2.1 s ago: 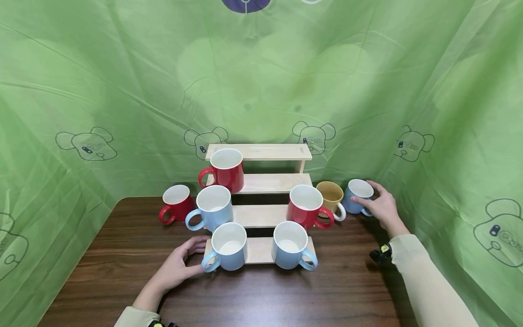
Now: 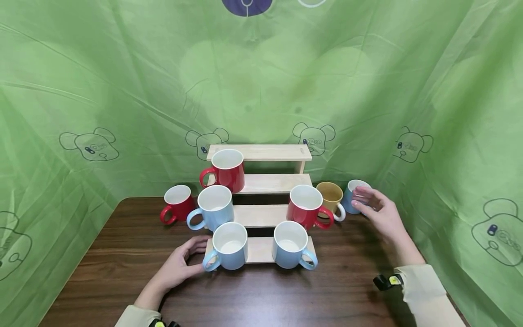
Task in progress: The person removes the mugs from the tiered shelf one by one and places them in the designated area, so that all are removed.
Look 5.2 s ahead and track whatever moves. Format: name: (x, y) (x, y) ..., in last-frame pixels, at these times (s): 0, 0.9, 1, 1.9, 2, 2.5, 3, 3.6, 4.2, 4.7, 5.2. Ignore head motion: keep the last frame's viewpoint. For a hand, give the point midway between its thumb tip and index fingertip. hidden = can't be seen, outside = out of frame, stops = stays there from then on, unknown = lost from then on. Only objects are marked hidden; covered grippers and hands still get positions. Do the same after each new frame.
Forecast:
left hand: (207, 253) (207, 253) (207, 254) (207, 253) (207, 254) (207, 253) (208, 254) (208, 254) (198, 250) (183, 232) (164, 185)
right hand: (355, 197) (320, 236) (318, 238) (310, 250) stops

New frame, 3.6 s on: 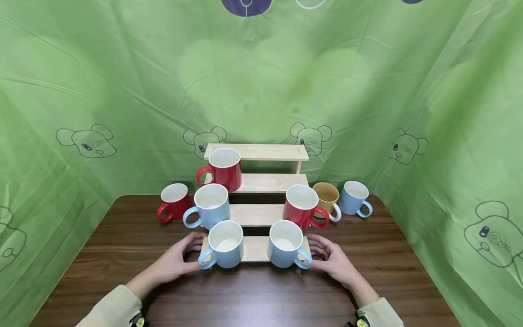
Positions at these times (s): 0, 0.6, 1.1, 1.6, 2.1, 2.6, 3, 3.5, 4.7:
left hand: (204, 252) (194, 248) (179, 230) (161, 182) (179, 150) (205, 152) (213, 151) (222, 155) (225, 158)

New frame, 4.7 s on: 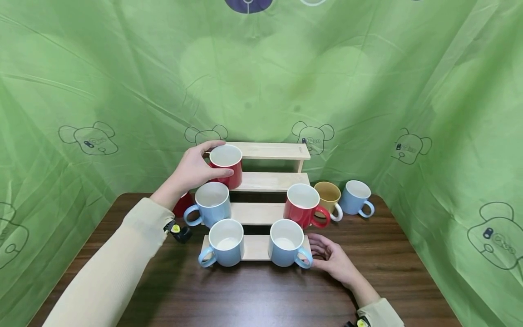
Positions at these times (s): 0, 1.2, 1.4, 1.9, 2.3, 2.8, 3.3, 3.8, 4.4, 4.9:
red mug: (226, 166) (212, 148) (199, 147) (168, 151) (147, 154) (134, 161) (127, 170) (130, 177) (137, 186) (138, 193)
left hand: (226, 156) (209, 137) (196, 136) (163, 140) (139, 144) (124, 151) (119, 159) (121, 167) (130, 176) (131, 184)

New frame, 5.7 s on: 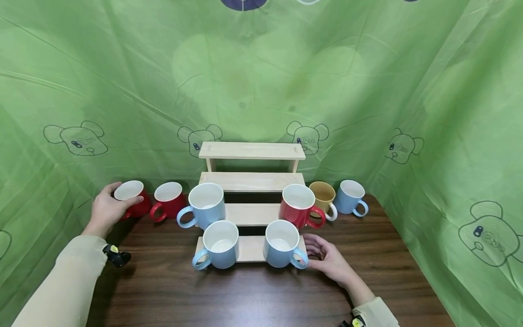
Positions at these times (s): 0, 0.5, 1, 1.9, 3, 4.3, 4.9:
left hand: (125, 190) (125, 190) (122, 183) (114, 174) (144, 185) (196, 195) (205, 196)

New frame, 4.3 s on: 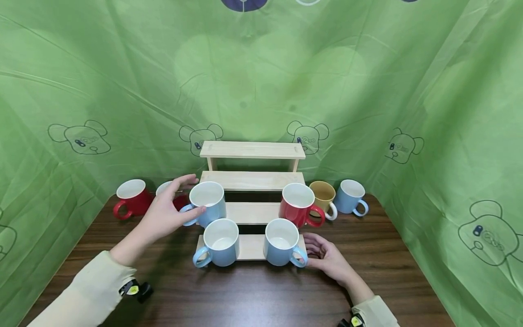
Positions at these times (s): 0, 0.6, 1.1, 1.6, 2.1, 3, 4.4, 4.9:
light blue mug: (208, 203) (208, 203) (208, 202) (208, 203) (206, 203) (196, 197) (165, 205) (156, 214)
left hand: (197, 193) (205, 195) (206, 195) (207, 196) (206, 196) (195, 189) (163, 197) (152, 207)

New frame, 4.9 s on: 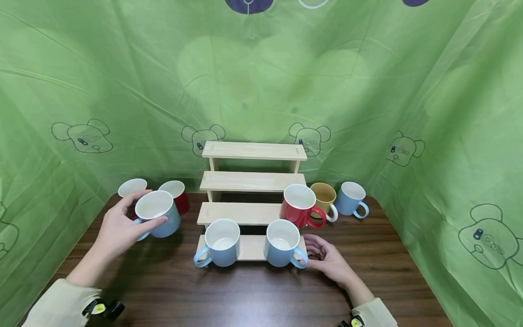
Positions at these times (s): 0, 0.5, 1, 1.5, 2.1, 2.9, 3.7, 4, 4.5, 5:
light blue mug: (158, 213) (152, 222) (148, 227) (147, 230) stops
left hand: (154, 206) (149, 216) (143, 222) (143, 225) (142, 225) (142, 228) (143, 214) (155, 217) (183, 234) (193, 242)

